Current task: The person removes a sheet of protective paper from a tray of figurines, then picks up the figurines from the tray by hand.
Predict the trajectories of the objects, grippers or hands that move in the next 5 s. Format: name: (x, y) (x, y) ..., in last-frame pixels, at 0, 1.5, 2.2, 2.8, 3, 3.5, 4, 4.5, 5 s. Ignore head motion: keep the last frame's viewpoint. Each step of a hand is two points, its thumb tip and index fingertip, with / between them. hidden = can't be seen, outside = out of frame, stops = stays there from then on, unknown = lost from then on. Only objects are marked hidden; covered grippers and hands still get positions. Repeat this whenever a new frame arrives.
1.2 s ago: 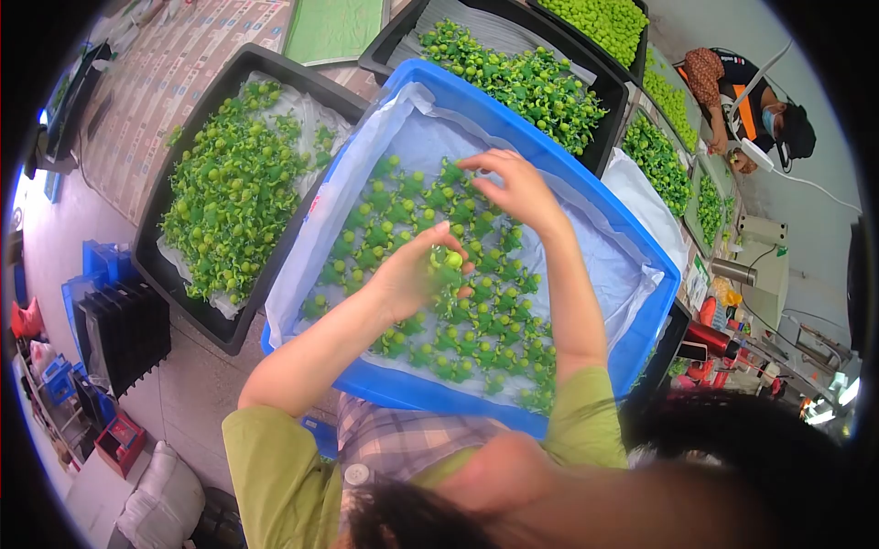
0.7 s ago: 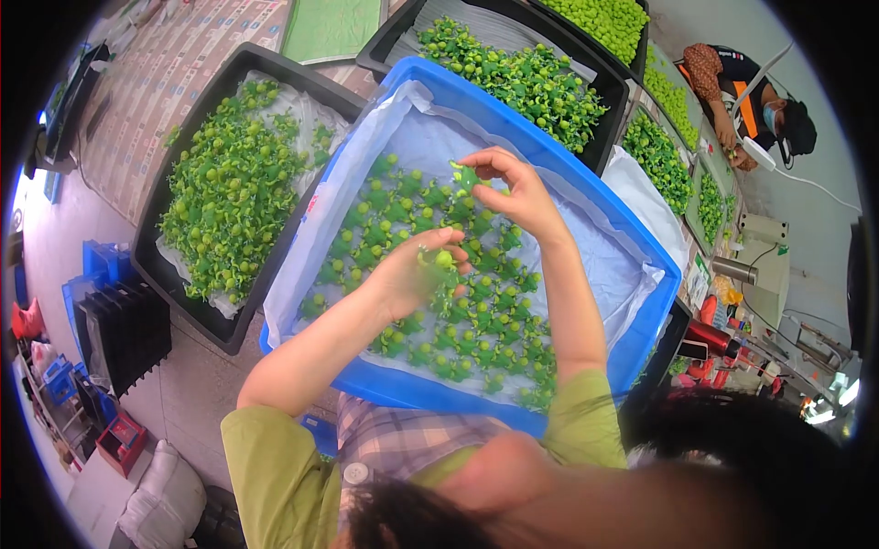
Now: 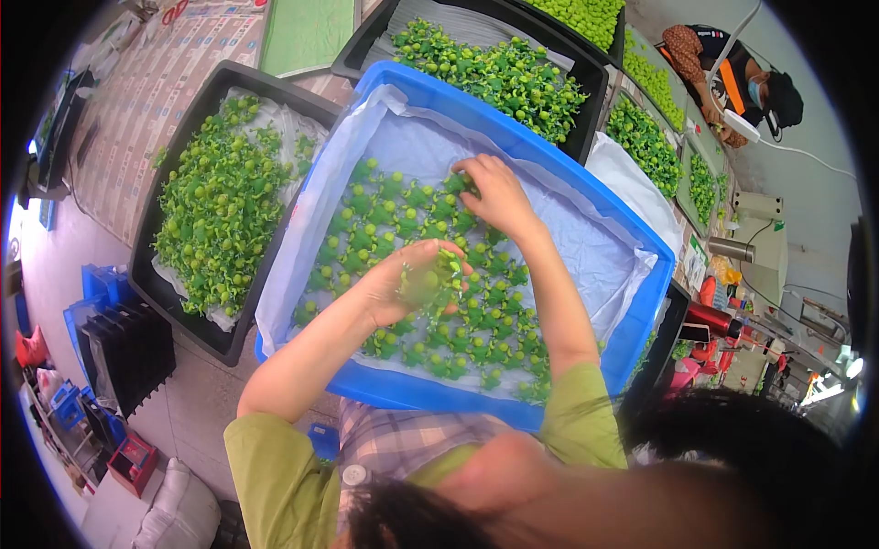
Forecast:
bunch of green figurines: (435, 280) (435, 284) (437, 282) (444, 281) (447, 281) (458, 290) (461, 296) stops
small green figurine: (459, 184) (477, 267) hidden hidden hidden hidden hidden hidden hidden
small green figurine: hidden (491, 199) (492, 195) (486, 254) (475, 261) hidden hidden hidden hidden
left hand: (432, 238)/(457, 249) (414, 235)/(451, 247) (420, 229)/(458, 246) (420, 225)/(465, 246) (420, 231)/(463, 246) (440, 248)/(470, 252) (451, 260)/(474, 265) stops
right hand: (469, 191)/(461, 171) (480, 288)/(488, 261) (497, 204)/(492, 182) (493, 266)/(483, 237) (485, 269)/(472, 244) (489, 269)/(465, 250) (479, 273)/(463, 252) (476, 274)/(472, 258) (481, 276)/(487, 266)

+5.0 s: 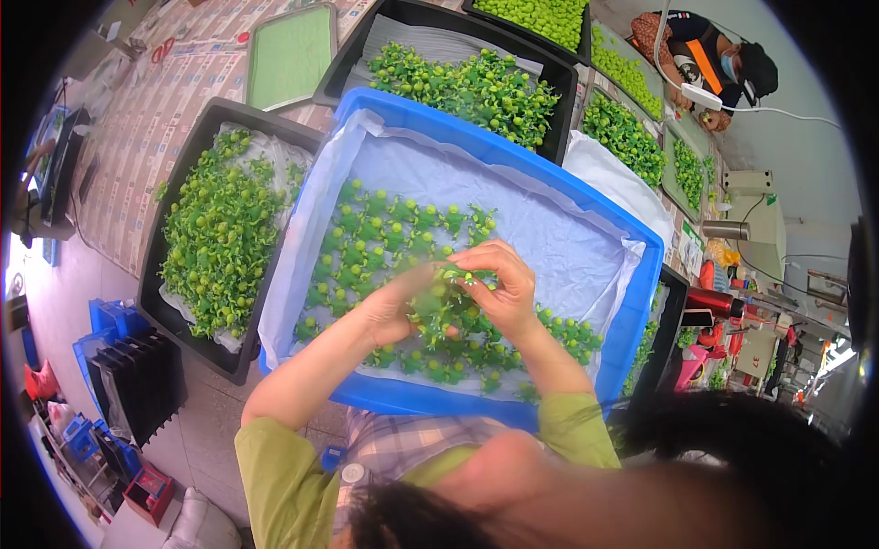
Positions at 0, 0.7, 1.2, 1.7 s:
small green figurine: (481, 221) (481, 221) (481, 221) (500, 249)
left hand: (435, 263)/(458, 268) (425, 257)/(449, 265) (452, 283)/(464, 287) (428, 266)/(457, 267)
right hand: (460, 276)/(463, 265) (664, 297)/(676, 280) (499, 222)/(493, 207) (508, 252)/(492, 235)

